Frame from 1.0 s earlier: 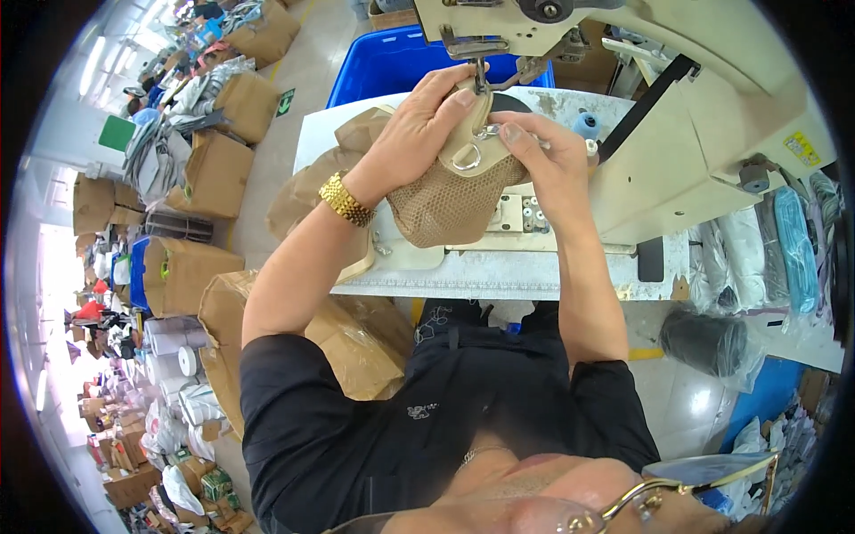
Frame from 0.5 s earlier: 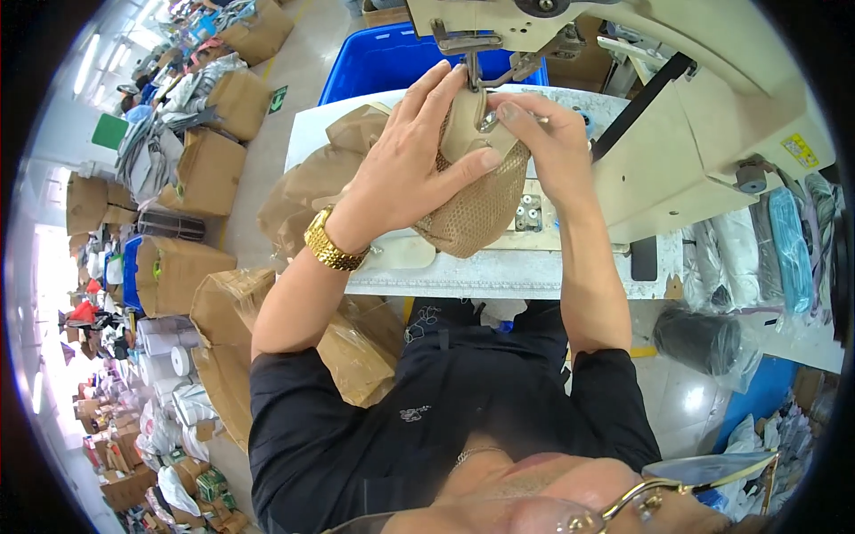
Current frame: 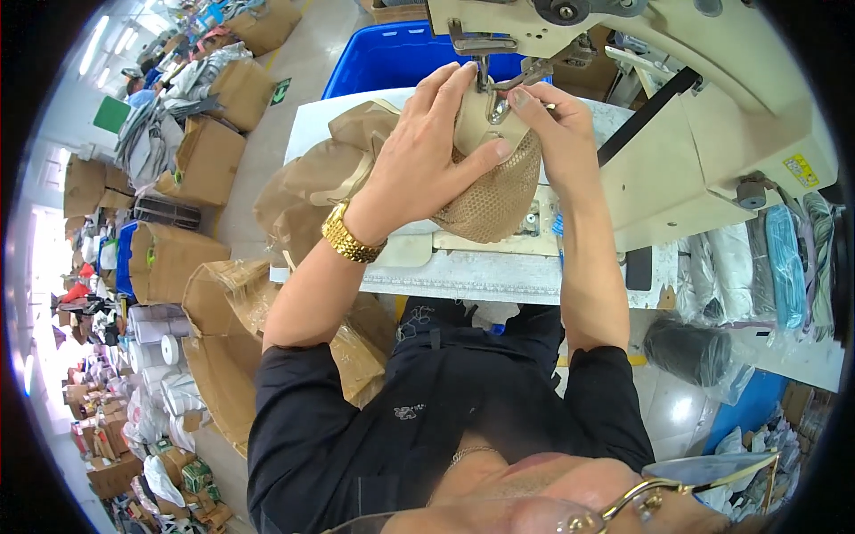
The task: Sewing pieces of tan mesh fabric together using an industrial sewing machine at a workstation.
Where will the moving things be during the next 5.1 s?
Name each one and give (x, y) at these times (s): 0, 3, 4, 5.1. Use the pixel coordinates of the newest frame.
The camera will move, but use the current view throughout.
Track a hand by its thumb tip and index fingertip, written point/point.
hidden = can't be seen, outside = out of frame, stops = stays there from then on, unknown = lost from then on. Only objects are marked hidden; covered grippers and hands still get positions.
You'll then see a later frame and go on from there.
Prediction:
tan mesh pouch with cream trim: (490, 176) (489, 164) (475, 164) (475, 156)
left hand: (507, 154)/(469, 70) (503, 109)/(503, 76) (459, 144)/(462, 124) (464, 114)/(451, 101)

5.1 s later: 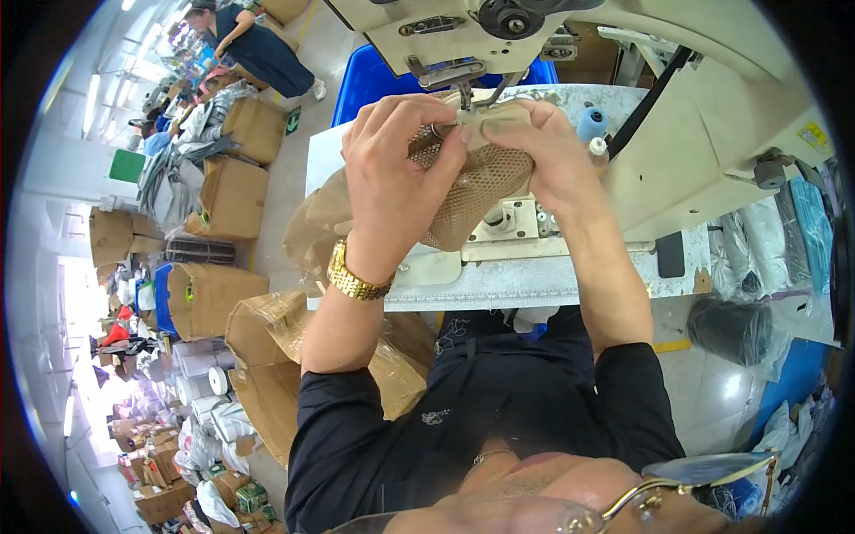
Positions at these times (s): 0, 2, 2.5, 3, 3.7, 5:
tan mesh pouch with cream trim: (478, 176) (456, 165) (460, 162) (449, 157) (453, 140) (461, 128)
left hand: (460, 135)/(444, 125) (451, 116)/(448, 96) (461, 107)/(456, 88) (459, 102)/(461, 79) (459, 136)/(453, 117) (448, 133)/(454, 114)
right hand: (494, 130)/(476, 113) (601, 148)/(601, 112) unknown

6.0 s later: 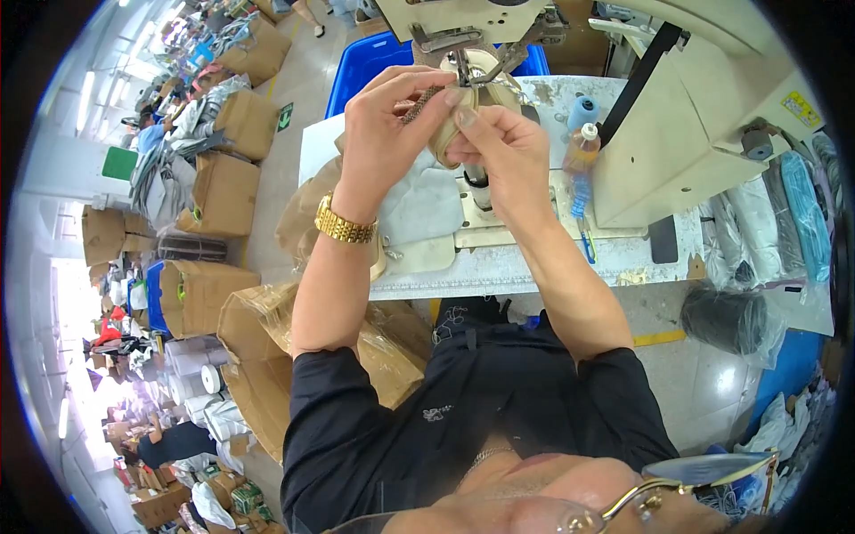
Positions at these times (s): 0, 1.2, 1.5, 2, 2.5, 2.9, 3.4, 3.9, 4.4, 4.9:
tan mesh pouch with cream trim: (454, 104) (428, 141) (393, 119) (395, 129) (392, 123) (393, 112) (430, 135) (428, 171) (420, 174) (420, 166)
left hand: (450, 99)/(448, 80) (452, 98)/(437, 86) (460, 138)/(464, 108) (457, 124)/(458, 89) (461, 121)/(452, 85) (456, 146)/(453, 106) (455, 119)/(452, 83) (456, 136)/(452, 86) (456, 119)/(447, 73) (452, 103)/(448, 72)
right hand: (465, 116)/(455, 127) (472, 115)/(470, 121) (461, 178)/(467, 129) (464, 167)/(467, 114) (470, 147)/(464, 122) (474, 152)/(461, 134) (471, 128)/(458, 120) (458, 161)/(450, 162) (458, 142)/(452, 152) (457, 125)/(450, 143)

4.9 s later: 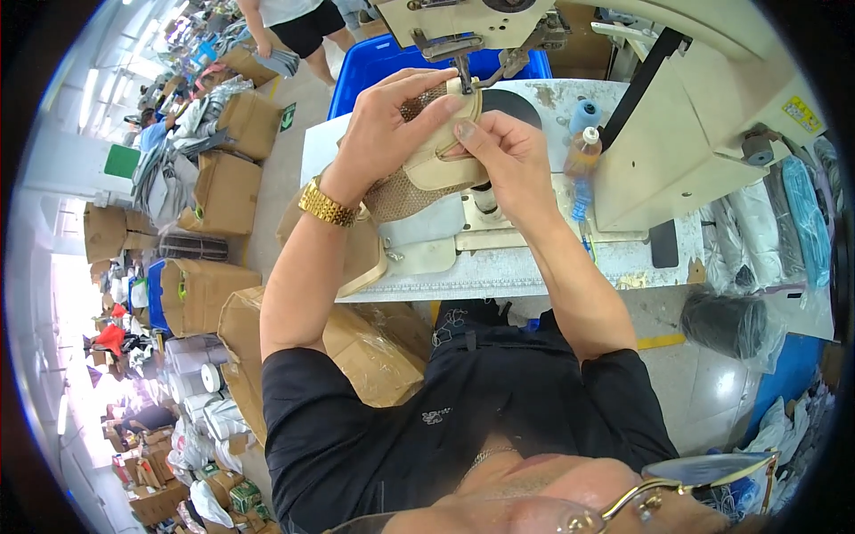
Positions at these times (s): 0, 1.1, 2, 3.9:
tan mesh pouch with cream trim: (422, 167) (423, 174) (471, 183) (526, 155)
left hand: (455, 104)/(451, 74) (459, 96)/(476, 82) (467, 118)/(457, 74) (525, 72)/(509, 38)
right hand: (460, 127)/(452, 144) (459, 112)/(468, 139) (492, 114)/(487, 112) unknown

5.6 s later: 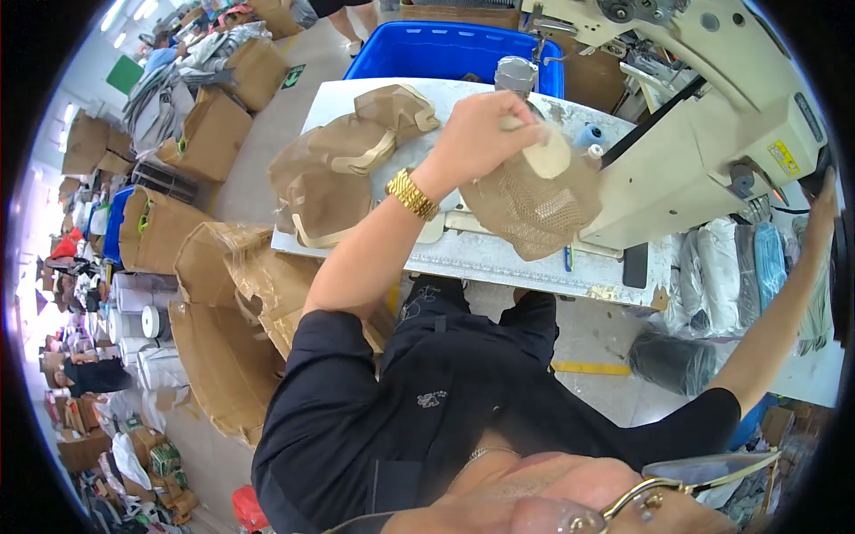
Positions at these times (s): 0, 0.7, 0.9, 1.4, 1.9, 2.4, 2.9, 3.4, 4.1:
tan mesh pouch with cream trim: (534, 194) (515, 208) (498, 208) (399, 23) (436, 34) (465, 292) (466, 311) (491, 294) (468, 296)
left hand: (540, 132)/(523, 121) (509, 162)/(512, 156) (497, 159)/(500, 152) (471, 56)/(471, 56) (501, 56)/(503, 55) (450, 283)/(447, 276) (416, 274)/(440, 276) (379, 251)/(388, 239) (395, 266)/(423, 256)

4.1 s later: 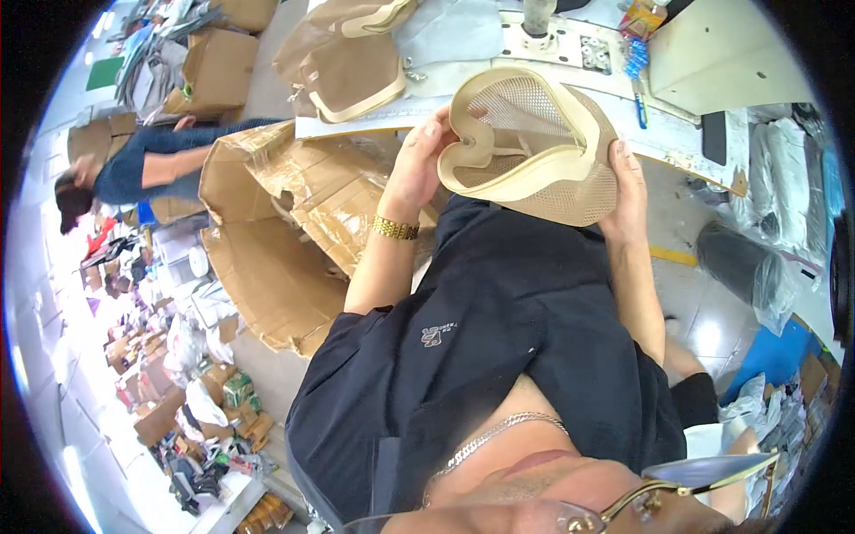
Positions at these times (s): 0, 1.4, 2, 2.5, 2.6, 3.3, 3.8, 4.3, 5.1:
tan mesh pouch with cream trim: (363, 17) (363, 17) (414, 55) (510, 112) (517, 107) (509, 150) (528, 157) (520, 173) (534, 167)
left hand: (436, 116)/(470, 104) (389, 26)/(380, 12) (342, 57)/(348, 40) (473, 119)/(464, 100) (474, 118)/(454, 95) (502, 154)/(505, 144) (509, 140)/(516, 131) (508, 161)/(520, 147) (508, 140)/(522, 139)
right hand: (619, 143)/(597, 130) (591, 145)/(584, 140) (555, 135)/(558, 105) (562, 140)/(560, 120) (563, 138)/(560, 116) (556, 153)/(553, 141) (570, 137)/(566, 131) (558, 147)/(567, 146) (560, 150)/(567, 142)

